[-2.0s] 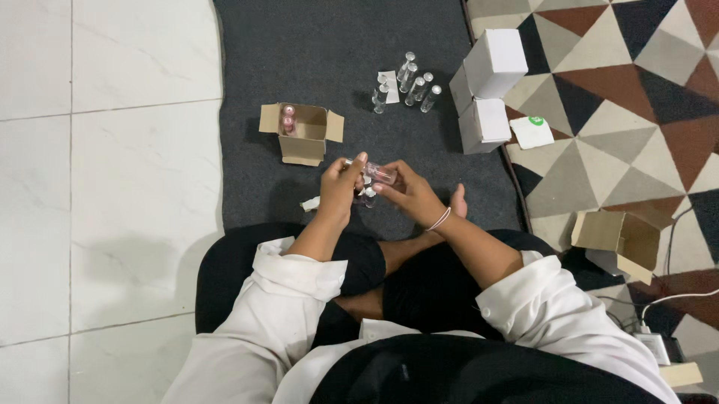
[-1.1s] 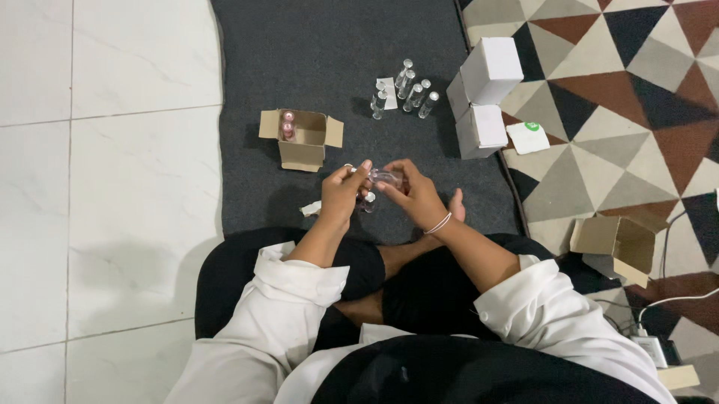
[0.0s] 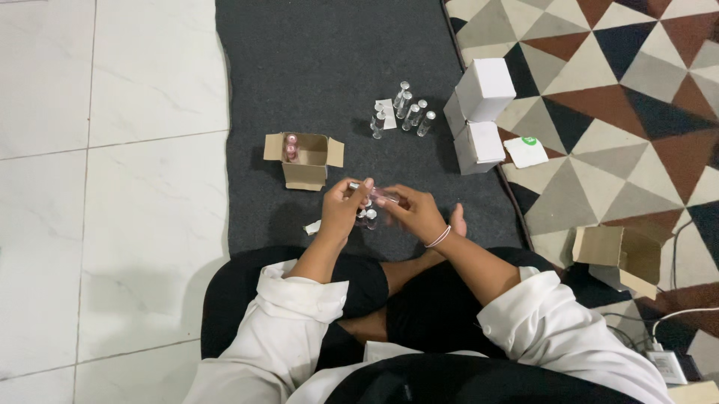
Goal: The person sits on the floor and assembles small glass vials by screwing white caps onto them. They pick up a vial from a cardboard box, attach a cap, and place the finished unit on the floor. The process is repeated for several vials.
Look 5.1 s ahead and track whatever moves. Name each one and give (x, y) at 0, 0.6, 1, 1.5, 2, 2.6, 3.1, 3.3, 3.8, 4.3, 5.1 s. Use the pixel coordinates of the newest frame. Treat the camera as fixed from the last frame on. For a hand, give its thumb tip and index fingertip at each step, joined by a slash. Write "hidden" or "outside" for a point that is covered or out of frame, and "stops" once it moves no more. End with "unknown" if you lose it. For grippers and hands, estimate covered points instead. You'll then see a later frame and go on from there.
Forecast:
right hand: (379, 203)/(378, 196) (376, 214)/(379, 193) (381, 197)/(377, 210) (375, 217)/(377, 203) (379, 198)/(384, 215) (379, 204)/(378, 200) (373, 214)/(382, 187) (377, 210)/(382, 194) (383, 194)/(387, 194) (380, 197)/(383, 184) (385, 209)/(384, 196)

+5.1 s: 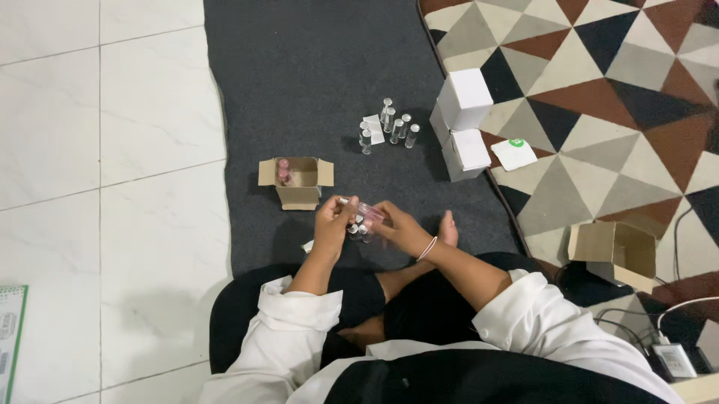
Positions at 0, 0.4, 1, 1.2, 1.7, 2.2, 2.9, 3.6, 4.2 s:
pink glass vial with silver top: (367, 213) (359, 207) (361, 204) (360, 201) (360, 207) (356, 208) (352, 204) (356, 208) (362, 203)
left hand: (355, 199)/(356, 204) (350, 194)/(352, 198) (348, 187)/(351, 197) (349, 187)/(352, 195) (349, 191)/(349, 203) (345, 194)/(350, 211) (338, 196)/(340, 206) (345, 199)/(348, 202) (351, 198)/(353, 206)
right hand: (368, 227)/(367, 215) (368, 217)/(369, 221) (360, 215)/(366, 200) (364, 206)/(370, 206) (359, 223)/(365, 203) (363, 204)/(367, 221) (355, 216)/(360, 200) (363, 200)/(369, 225) (365, 210)/(368, 202)

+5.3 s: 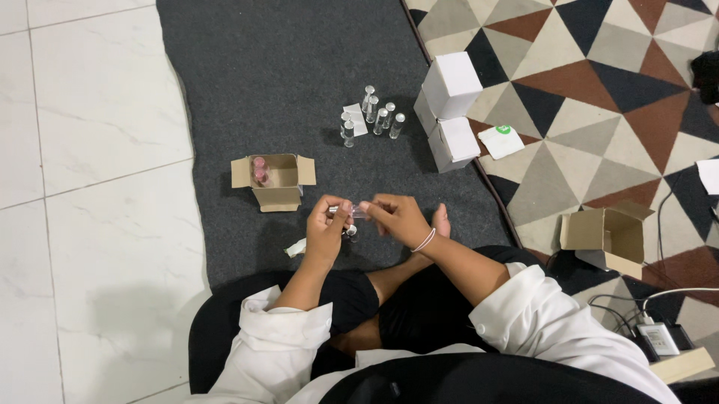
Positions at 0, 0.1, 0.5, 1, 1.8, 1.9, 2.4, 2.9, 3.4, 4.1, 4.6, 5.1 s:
left hand: (348, 201)/(348, 206) (346, 200)/(346, 205) (340, 202)/(341, 220) (344, 205)/(343, 228) (352, 209)/(345, 228) (350, 207)/(349, 229) (345, 206)/(337, 225) (346, 204)/(339, 226) (342, 203)/(335, 232) (344, 203)/(339, 233) stops
right hand: (362, 207)/(367, 219) (362, 208)/(365, 222) (354, 226)/(353, 210) (360, 210)/(367, 233) (360, 214)/(364, 226) (360, 210)/(362, 233) (354, 234)/(364, 227) (356, 224)/(369, 250) (355, 228)/(357, 210) (353, 237)/(352, 210) (357, 217)/(360, 234) (356, 230)/(354, 212)

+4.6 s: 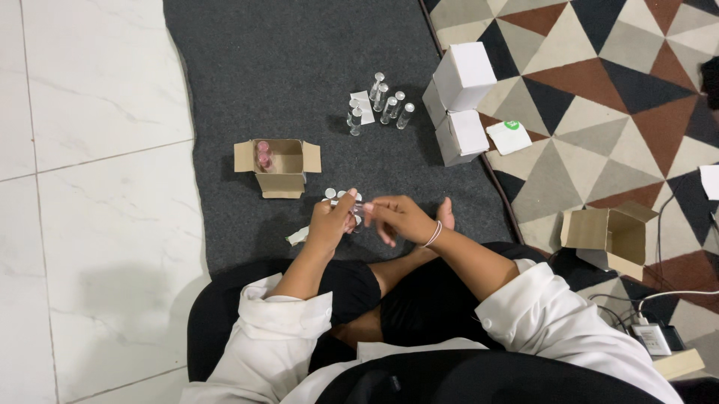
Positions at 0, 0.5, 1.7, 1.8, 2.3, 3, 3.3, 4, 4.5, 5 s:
pink glass vial with silver top: (359, 208) (364, 209) (359, 207) (359, 207) (363, 203) (358, 219) (363, 206) (298, 158) (261, 155) (262, 165)
silver vial cap: hidden hidden hidden hidden (328, 205) (346, 217) hidden hidden hidden hidden
left hand: (354, 192)/(348, 223) (354, 193)/(347, 221) (354, 189)/(349, 221) (356, 191)/(352, 221) (318, 177)/(320, 180) (344, 200)/(359, 189) (350, 193)/(356, 190) (310, 166)/(302, 140) (269, 164)/(257, 149) (265, 175)/(260, 165)
right hand: (366, 205)/(368, 224) (363, 219)/(362, 201) (369, 201)/(367, 216) (369, 199)/(368, 222) (373, 194)/(373, 216) (364, 216)/(364, 223) (370, 203)/(374, 214) (389, 185)/(390, 173) (379, 191)/(375, 182) (380, 190)/(373, 184)

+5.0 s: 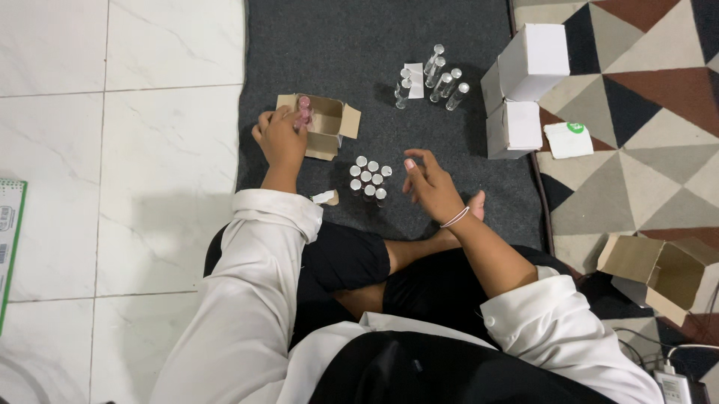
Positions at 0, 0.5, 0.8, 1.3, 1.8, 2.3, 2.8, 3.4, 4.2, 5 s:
pink glass vial with silver top: (380, 198) (380, 198) (380, 198) (380, 202) (361, 249) (372, 274) (398, 215) (384, 212) (379, 204) (413, 176)
left hand: (302, 128)/(299, 117) (289, 128)/(293, 114) (295, 150)/(304, 137) (334, 240)/(354, 236) (361, 283)/(354, 248) (373, 314)/(359, 311) (358, 266)/(361, 259) (391, 201)/(394, 197) (375, 172)/(380, 164) (363, 169)/(373, 159)
right hand: (409, 162)/(404, 156) (411, 178)/(398, 177) (394, 204)/(380, 193) (382, 214)/(383, 198) (364, 248)/(382, 227) (357, 282)/(363, 266) (390, 235)/(393, 219) (382, 220)/(388, 202) (386, 202)/(375, 194) (414, 179)/(416, 166)

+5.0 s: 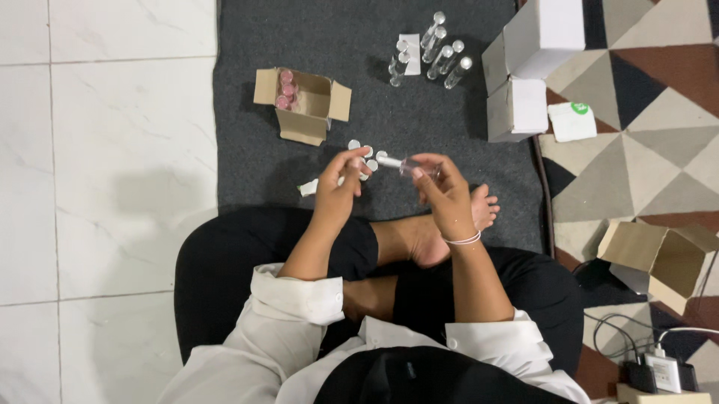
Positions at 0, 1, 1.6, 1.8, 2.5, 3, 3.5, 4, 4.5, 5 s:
pink glass vial with silver top: (411, 167) (382, 172) (384, 149) (382, 154) (372, 160) (370, 164) (373, 171) (371, 162) (365, 164) (367, 167)
left hand: (356, 160)/(366, 148) (364, 157)/(365, 155) (371, 150)/(371, 137) (369, 149)/(370, 142) (374, 147)/(373, 145) (376, 145)/(372, 147) (369, 142)/(372, 148) stops
right hand: (413, 171)/(415, 156) (388, 178)/(389, 168) (396, 157)/(397, 136) (397, 159)/(394, 151) (379, 171)/(383, 158) (386, 170)/(371, 170) (389, 169)/(363, 182) (371, 180)/(381, 164) (383, 172)/(364, 181) (363, 187)/(371, 164)

